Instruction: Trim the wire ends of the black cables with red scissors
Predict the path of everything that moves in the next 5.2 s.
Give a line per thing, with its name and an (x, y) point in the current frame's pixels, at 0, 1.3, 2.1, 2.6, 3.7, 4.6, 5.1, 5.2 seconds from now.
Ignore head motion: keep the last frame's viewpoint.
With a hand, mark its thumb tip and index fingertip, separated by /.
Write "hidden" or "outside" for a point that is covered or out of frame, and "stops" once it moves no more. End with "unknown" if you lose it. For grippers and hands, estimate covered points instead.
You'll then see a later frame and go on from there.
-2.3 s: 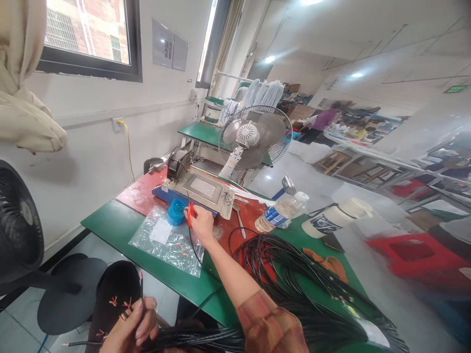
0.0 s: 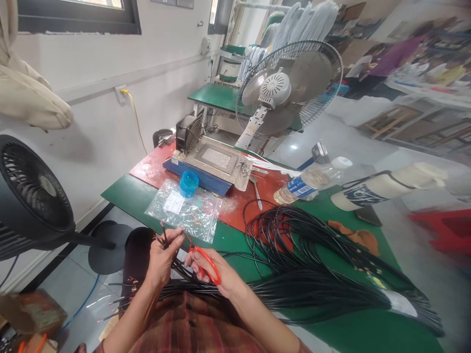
red-handled scissors: (204, 263) (205, 269) (201, 270) (201, 271) stops
left hand: (183, 237)/(183, 231) (185, 239)/(180, 238) (186, 241)/(182, 237) (187, 242)/(183, 236) (186, 243)/(180, 239) stops
right hand: (193, 250)/(186, 266) (194, 257)/(187, 270) (190, 259)/(183, 274) (190, 261)/(183, 276) (190, 260)/(181, 274) stops

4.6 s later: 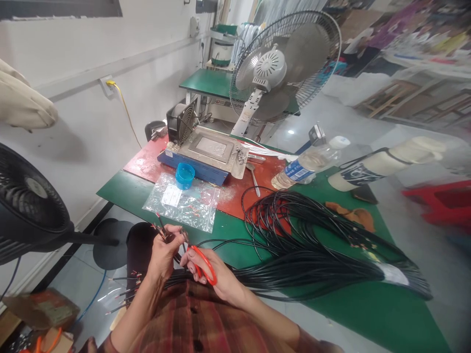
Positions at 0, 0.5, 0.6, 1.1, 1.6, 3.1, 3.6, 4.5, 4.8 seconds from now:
red-handled scissors: (201, 263) (201, 264) (200, 264) (202, 263) (209, 257) (204, 267) (204, 267) (338, 249) (270, 256)
bunch of black cables: (168, 241) (167, 242) (168, 242) (170, 242) (169, 242) (171, 251) (171, 249) (172, 245) (174, 246)
left hand: (185, 234)/(177, 232) (184, 233)/(176, 235) (185, 234)/(176, 234) (186, 237)/(178, 234) (186, 239)/(178, 237) (186, 241)/(184, 242) (185, 233)/(189, 239) (178, 234)/(180, 226) (171, 226)/(177, 227)
right hand: (191, 249)/(181, 268) (191, 250)/(179, 268) (192, 250)/(179, 268) (191, 251)/(182, 266) (197, 246)/(191, 267) (189, 261)/(192, 268) (190, 264)/(201, 271) (302, 229)/(299, 232) unknown

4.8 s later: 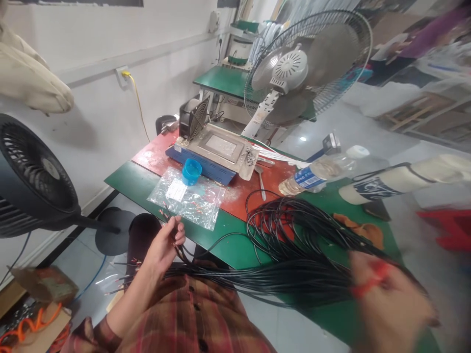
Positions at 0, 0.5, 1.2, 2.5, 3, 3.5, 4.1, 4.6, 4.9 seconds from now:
red-handled scissors: (270, 257) (183, 256) (232, 225) (212, 242) (200, 249) (217, 233) (212, 215) (208, 243) (212, 243)
bunch of black cables: (175, 237) (173, 240) (157, 232) (188, 233) (177, 234) (169, 239) (170, 235) (174, 230) (176, 229)
left hand: (175, 217)/(179, 219) (174, 220)/(177, 221) (154, 209)/(159, 209) (158, 222)/(156, 212) (174, 233)/(168, 209) (176, 222)/(182, 221) (190, 224)/(190, 227) (191, 217)/(189, 221) (195, 218)/(193, 222)

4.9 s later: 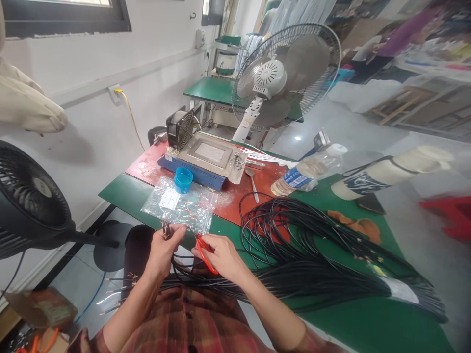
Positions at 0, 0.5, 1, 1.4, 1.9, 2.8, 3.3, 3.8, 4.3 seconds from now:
red-handled scissors: (204, 252) (204, 241) (200, 226) (200, 227) (200, 229) (200, 233) (198, 235) (196, 231) (197, 237)
left hand: (185, 228)/(185, 232) (189, 221)/(188, 224) (185, 229)/(185, 229) (186, 229)/(185, 235) (184, 230)/(185, 236) (183, 233)/(186, 238) (185, 236)/(186, 241) (180, 231)/(182, 236) (178, 228)/(178, 227)
right hand: (195, 247)/(208, 257) (197, 236)/(209, 249) (186, 220)/(191, 231) (188, 220)/(191, 231) (187, 222)/(191, 235) (187, 224)/(192, 238) (184, 228)/(192, 240) (181, 228)/(188, 235) (183, 234)/(186, 236)

